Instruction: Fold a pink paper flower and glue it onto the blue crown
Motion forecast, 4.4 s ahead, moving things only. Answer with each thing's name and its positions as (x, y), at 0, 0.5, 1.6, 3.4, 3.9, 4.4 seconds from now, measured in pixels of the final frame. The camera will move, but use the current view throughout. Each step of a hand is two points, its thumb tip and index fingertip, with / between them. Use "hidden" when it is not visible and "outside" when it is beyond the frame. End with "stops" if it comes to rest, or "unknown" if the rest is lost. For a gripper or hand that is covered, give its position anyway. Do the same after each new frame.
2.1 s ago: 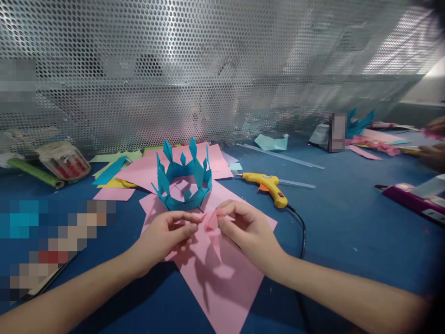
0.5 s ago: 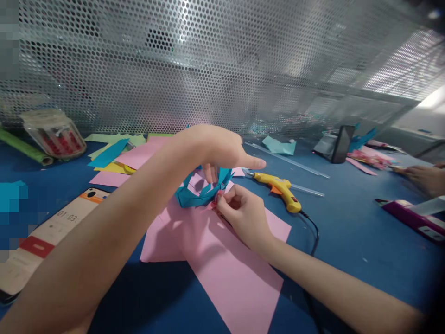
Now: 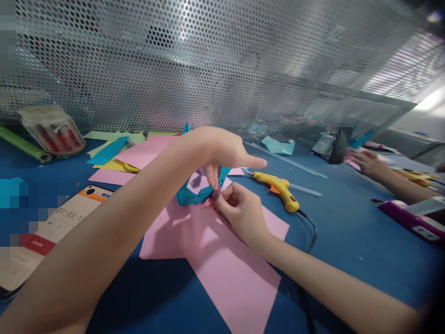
blue paper crown: (202, 184) hidden (198, 174) hidden (216, 155) (224, 160)
pink paper flower: (215, 199) (214, 195) (216, 190) (219, 185) (230, 181) (245, 176)
right hand: (216, 195)/(222, 203) (213, 188)/(218, 201) (216, 186)/(219, 195) (219, 188)/(222, 189) unknown

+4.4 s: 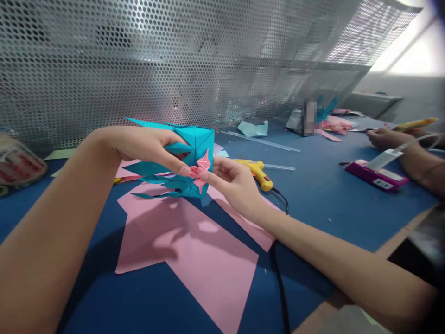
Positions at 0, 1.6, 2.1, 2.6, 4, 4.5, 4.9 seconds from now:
blue paper crown: (179, 160) (190, 156) (255, 98) (235, 117) (215, 146) (212, 151) (212, 150)
pink paper flower: (201, 172) (203, 176) (250, 134) (235, 143) (219, 158) stops
left hand: (193, 174)/(171, 164) (194, 177)/(164, 162) (177, 43)/(192, 55) (230, 151)/(221, 143) (212, 156)/(216, 153) unknown

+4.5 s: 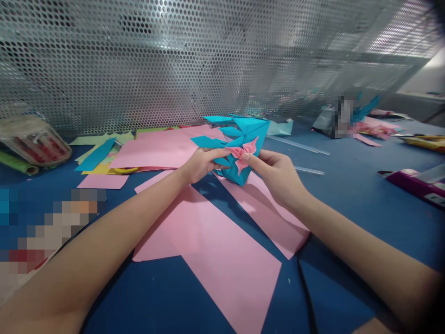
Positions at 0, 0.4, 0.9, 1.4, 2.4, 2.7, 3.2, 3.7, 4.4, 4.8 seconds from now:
blue paper crown: (238, 144) (236, 144) (236, 144) (258, 115) (340, 86) (298, 96) (282, 96) (269, 107) (255, 99) (230, 105)
pink paper flower: (243, 154) (242, 156) (241, 158) (251, 154) (285, 162) (287, 132) (270, 138) (270, 134) (242, 149) (232, 156)
yellow hot glue gun: (276, 169) (276, 169) (276, 169) (276, 169) (276, 169) (276, 169) (276, 169) (276, 169) (276, 169) (290, 165)
right hand: (240, 153)/(243, 166) (238, 156)/(248, 172) (239, 160)/(253, 175) (241, 159)/(255, 169) (257, 157)/(287, 184) (275, 136)/(273, 149) (265, 141)/(261, 142) (268, 135)/(264, 141) (237, 156)/(232, 154) (281, 180)/(285, 177)

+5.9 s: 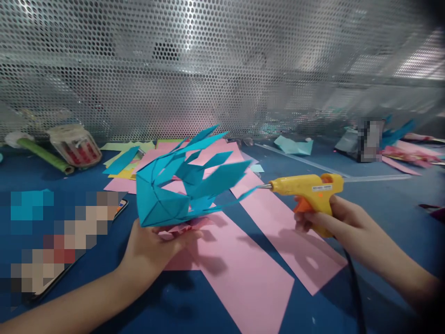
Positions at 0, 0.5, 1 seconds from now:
blue paper crown: (181, 186) (207, 187) (207, 187)
pink paper flower: (181, 229) (201, 227) (200, 225)
yellow hot glue gun: (311, 193) (308, 199) (296, 211)
left hand: (200, 229)/(195, 221) (201, 232)/(197, 228) (199, 226)/(198, 232)
right hand: (298, 213)/(299, 212) (292, 216)/(293, 216) (275, 230)/(289, 235)

